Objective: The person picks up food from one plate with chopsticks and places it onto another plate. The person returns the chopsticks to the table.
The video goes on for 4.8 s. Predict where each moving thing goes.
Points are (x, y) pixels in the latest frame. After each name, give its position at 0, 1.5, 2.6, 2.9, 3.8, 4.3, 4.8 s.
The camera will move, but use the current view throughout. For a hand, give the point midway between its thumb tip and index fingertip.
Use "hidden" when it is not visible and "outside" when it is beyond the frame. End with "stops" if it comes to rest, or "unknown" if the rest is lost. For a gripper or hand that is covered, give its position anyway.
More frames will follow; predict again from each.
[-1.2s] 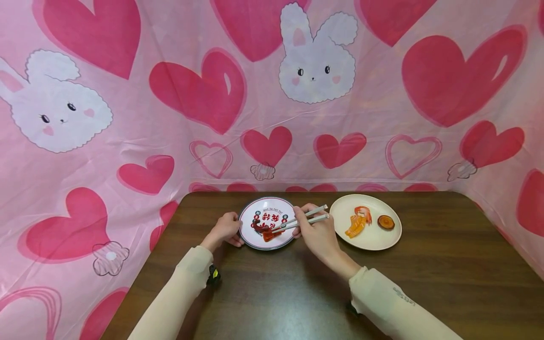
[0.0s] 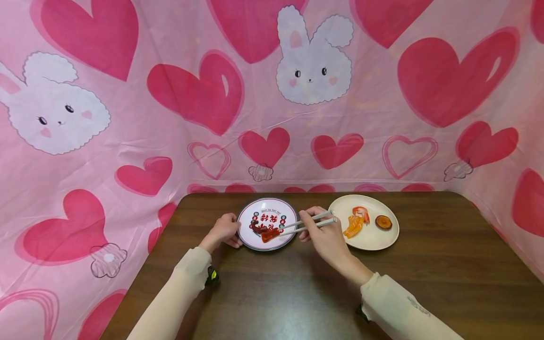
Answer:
pair of pale chopsticks: (307, 224) (329, 223) (352, 225) (359, 225) (391, 233) (401, 236) (401, 232)
right hand: (299, 217) (324, 217) (348, 218) (355, 217) (389, 223) (402, 227) (402, 222)

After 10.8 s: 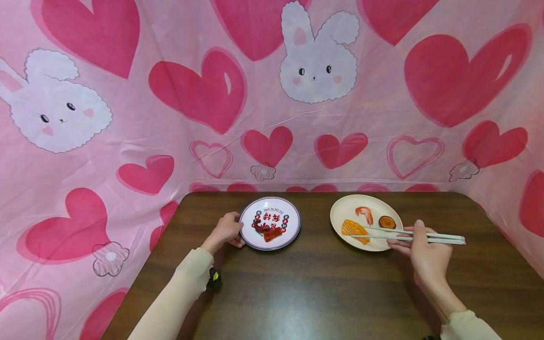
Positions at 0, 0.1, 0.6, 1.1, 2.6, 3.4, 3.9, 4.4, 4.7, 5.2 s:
right hand: (415, 223) (416, 224) (418, 223) (418, 222) (405, 227) (403, 224) (405, 230) (409, 228) (414, 224) (421, 227)

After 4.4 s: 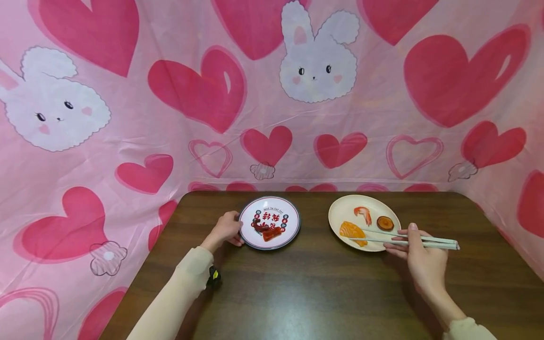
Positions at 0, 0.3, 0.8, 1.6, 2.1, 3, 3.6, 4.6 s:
pair of pale chopsticks: (407, 239) (408, 236) (412, 238) (410, 234) (402, 230) (388, 226) (378, 223) (363, 218)
orange salmon slice: (354, 232) (353, 232) (355, 232) (350, 226) (344, 222) (332, 219) (324, 218) (312, 216)
right hand: (408, 228) (413, 224) (420, 226) (419, 222) (412, 219) (396, 214) (387, 212) (370, 208)

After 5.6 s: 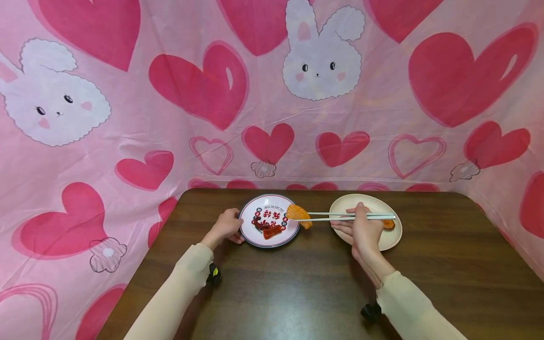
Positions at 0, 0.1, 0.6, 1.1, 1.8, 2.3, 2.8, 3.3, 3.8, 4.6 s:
pair of pale chopsticks: (347, 216) (346, 216) (340, 216) (336, 215) (327, 215) (323, 214) (319, 213) (315, 211) (310, 211) (307, 209)
orange salmon slice: (299, 215) (298, 215) (293, 215) (290, 216) (284, 217) (283, 218) (281, 218) (277, 218) (273, 217) (271, 217)
right hand: (356, 208) (354, 208) (348, 207) (343, 205) (335, 205) (331, 204) (326, 203) (322, 202) (316, 200) (313, 198)

